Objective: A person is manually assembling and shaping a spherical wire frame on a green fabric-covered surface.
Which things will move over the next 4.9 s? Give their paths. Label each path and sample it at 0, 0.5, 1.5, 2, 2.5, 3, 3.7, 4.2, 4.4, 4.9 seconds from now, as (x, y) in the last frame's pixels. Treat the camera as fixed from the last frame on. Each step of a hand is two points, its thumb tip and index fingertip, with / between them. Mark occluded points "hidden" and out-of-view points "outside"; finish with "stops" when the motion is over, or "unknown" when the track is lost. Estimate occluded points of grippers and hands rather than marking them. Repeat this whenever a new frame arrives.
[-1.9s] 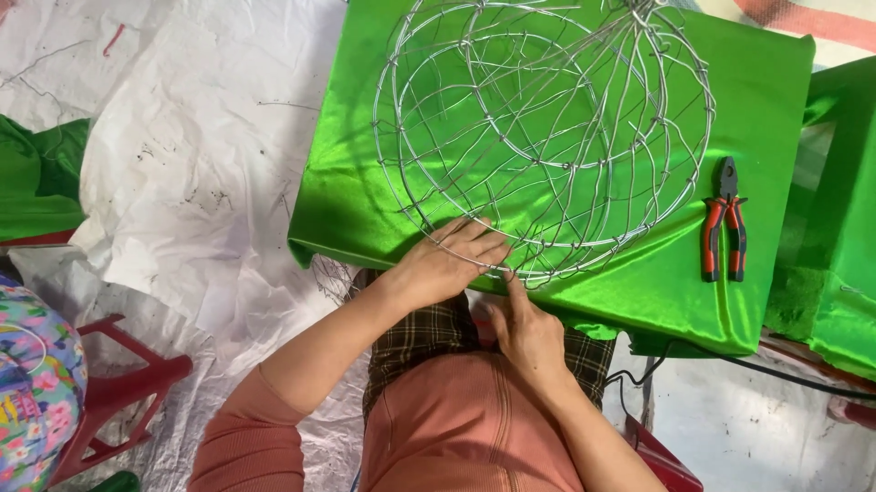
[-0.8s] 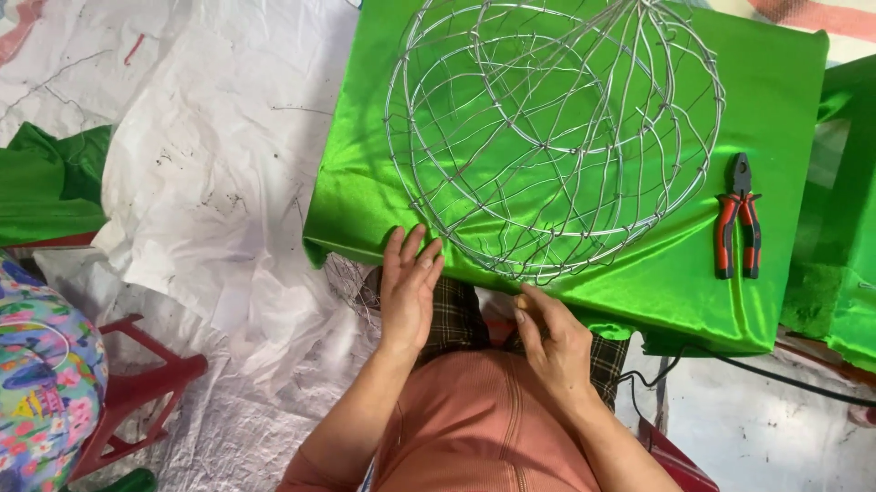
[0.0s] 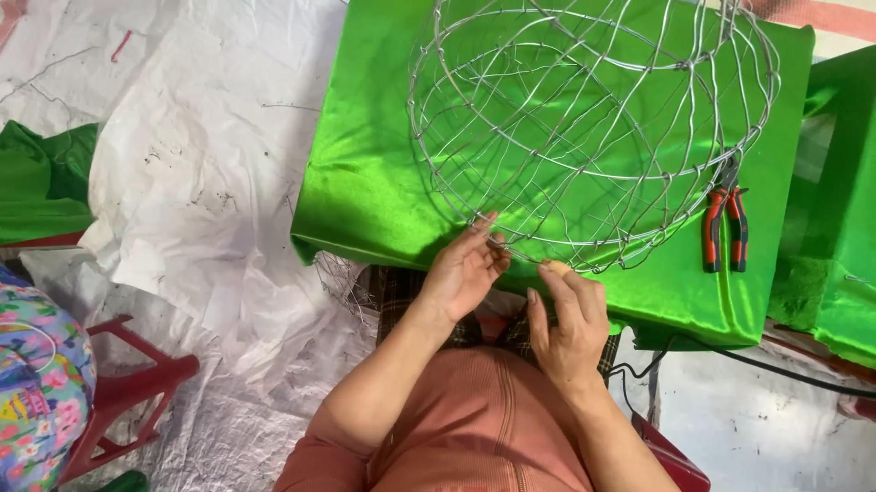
spherical wire frame: (595, 112) (598, 121) (602, 123) (596, 130) (592, 130) (584, 135) (599, 130) (603, 130) (607, 134) (557, 132)
left hand: (485, 232)/(495, 215) (518, 233)/(523, 229) (520, 224)/(525, 193) (511, 222)/(517, 201) (493, 213)/(517, 205) (500, 250)/(514, 216) (508, 230)/(525, 216) (507, 228)/(523, 221) (509, 227)/(524, 221) (527, 255)/(526, 227)
right hand: (528, 287)/(539, 264) (522, 284)/(532, 258) (542, 270)/(541, 272) (565, 305)/(570, 296) (538, 277)/(555, 248) (550, 276)/(550, 249) (581, 272)/(563, 249) (578, 281)/(558, 262) (575, 284)/(551, 266) (576, 278)/(551, 277)

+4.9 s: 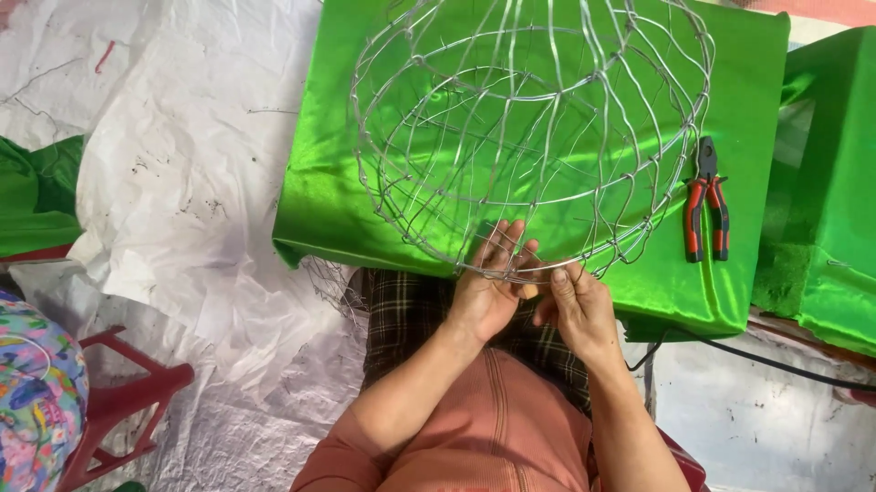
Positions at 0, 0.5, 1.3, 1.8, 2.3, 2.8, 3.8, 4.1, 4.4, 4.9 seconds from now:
spherical wire frame: (534, 126) (539, 124) (538, 140) (543, 143) (542, 142) (528, 147) (519, 151) (521, 151) (527, 140) (542, 105)
left hand: (507, 250)/(506, 222) (499, 242)/(504, 228) (458, 247)/(486, 240) (465, 245)/(487, 231) (476, 252)/(484, 239) (458, 255)/(474, 243) (356, 274)/(324, 244) (416, 259)/(367, 216) (424, 236)/(374, 189) (412, 58)/(392, 2)
right hand: (557, 271)/(533, 271) (551, 278)/(543, 254) (535, 315)/(543, 271) (528, 303)/(533, 267) (536, 304)/(536, 273) (534, 309)/(544, 277) (654, 293)/(664, 279) (678, 208)/(672, 171) (686, 222)/(669, 186) (571, 275)/(595, 232)

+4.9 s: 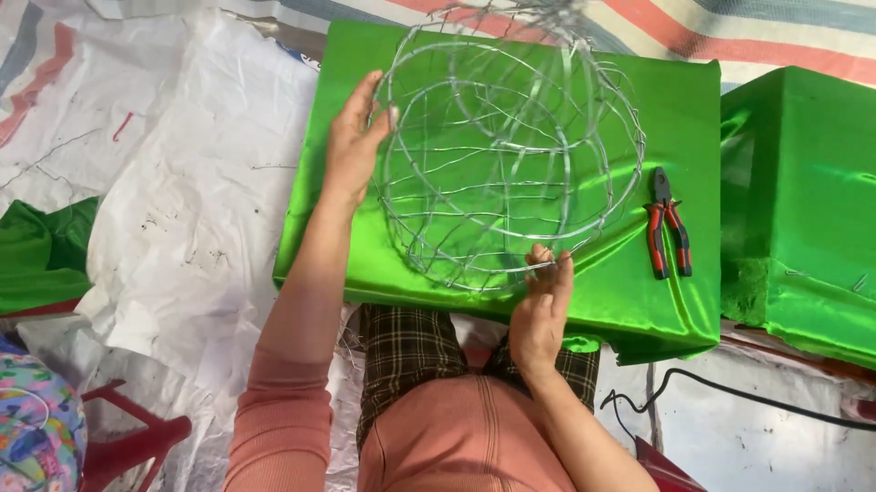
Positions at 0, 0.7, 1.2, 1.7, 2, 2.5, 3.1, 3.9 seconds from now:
spherical wire frame: (511, 148) (501, 155) (505, 159) (498, 164) (490, 168) (490, 175) (490, 186) (502, 178)
left hand: (394, 114)/(376, 72) (419, 262)/(404, 236) (423, 265)/(415, 245) (425, 267)/(418, 252) (425, 263)/(419, 250) (429, 257)/(424, 248) (427, 256)/(426, 244) (423, 259)/(421, 250)
right hand: (546, 293)/(565, 254) (607, 177)/(610, 169) (584, 151)/(593, 141) (550, 152)/(565, 137) (550, 145)/(571, 150) (556, 145)/(580, 158) (555, 147)/(563, 137) (583, 153)/(589, 148)

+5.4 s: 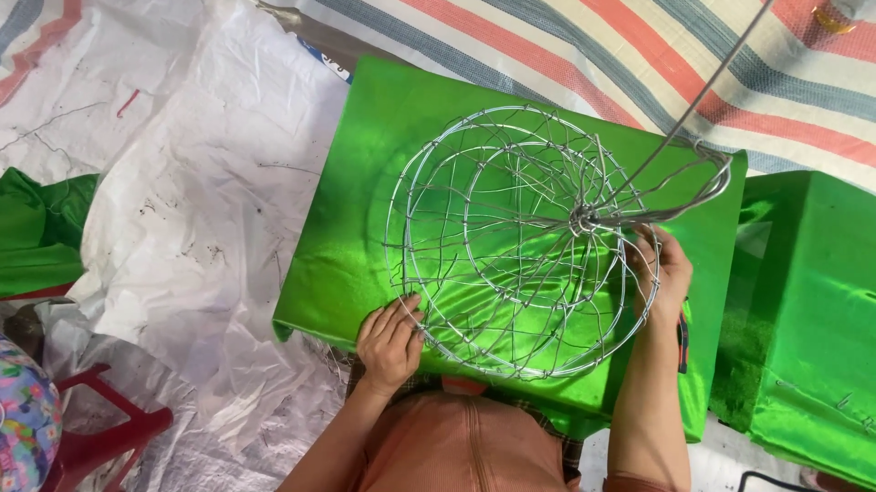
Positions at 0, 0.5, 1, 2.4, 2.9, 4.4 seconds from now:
left hand: (424, 332)/(424, 314) (363, 310)/(361, 280) (371, 258)/(373, 234) (393, 216)/(406, 204) (396, 181)/(416, 155) (381, 296)/(416, 254)
right hand: (634, 238)/(642, 226) (649, 277)/(651, 271) (633, 298)/(624, 288) (629, 315)/(614, 300) (623, 310)/(613, 296) (598, 307)/(602, 296)

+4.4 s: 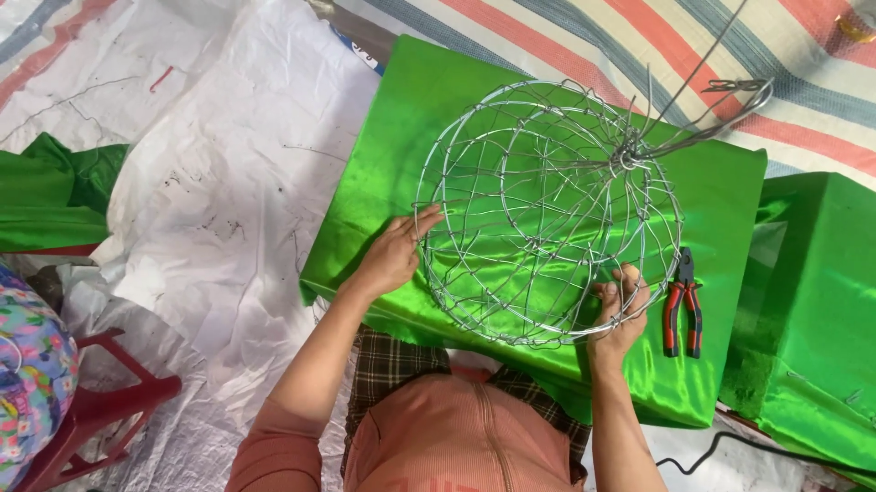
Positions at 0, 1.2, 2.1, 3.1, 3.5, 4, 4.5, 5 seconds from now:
spherical wire frame: (549, 212) (555, 211) (561, 202) (561, 197) (565, 196) (572, 189) (575, 191) (578, 194)
left hand: (405, 257)/(442, 217) (413, 242)/(444, 218) (436, 226)/(454, 207) (445, 201)/(416, 182) (452, 211)/(434, 178) (447, 200)/(430, 171) (446, 208)/(429, 177) (466, 304)/(469, 303)
right hand: (615, 280)/(619, 271) (622, 281)/(620, 267) (617, 283)/(622, 271) (615, 282)/(617, 271) (616, 278)/(619, 266) (624, 305)/(649, 292) (535, 336)/(517, 320) (544, 331)/(530, 329)

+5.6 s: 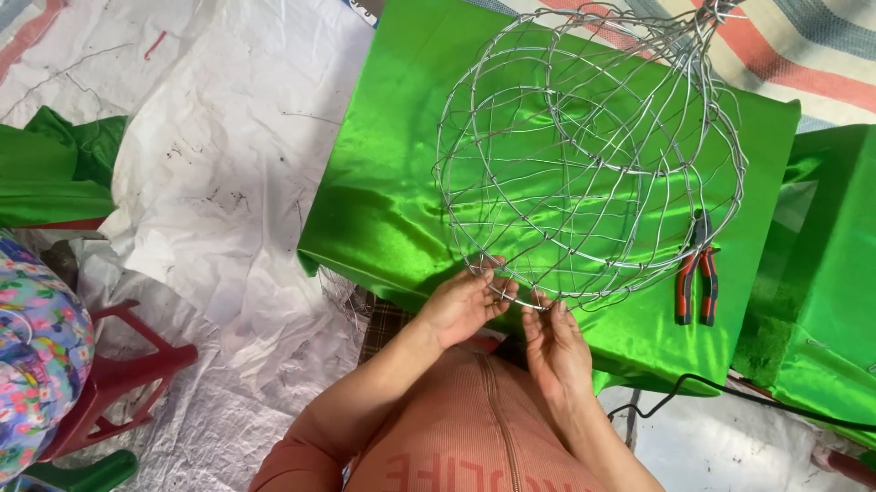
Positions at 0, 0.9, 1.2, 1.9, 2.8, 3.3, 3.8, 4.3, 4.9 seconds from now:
left hand: (489, 273)/(498, 267) (488, 289)/(500, 272) (491, 296)/(499, 275) (498, 301)/(502, 276) (507, 306)/(464, 267) (506, 288)/(495, 266) (509, 294)/(496, 290) (505, 288)/(495, 286) (486, 286)/(485, 269)
right hand: (561, 304)/(553, 307) (559, 308)/(547, 304) (559, 311)/(547, 303) (513, 332)/(527, 294) (498, 322)/(530, 271) (489, 313)/(515, 267) (493, 302)/(506, 270) (495, 301)/(499, 275) (497, 325)/(514, 280)

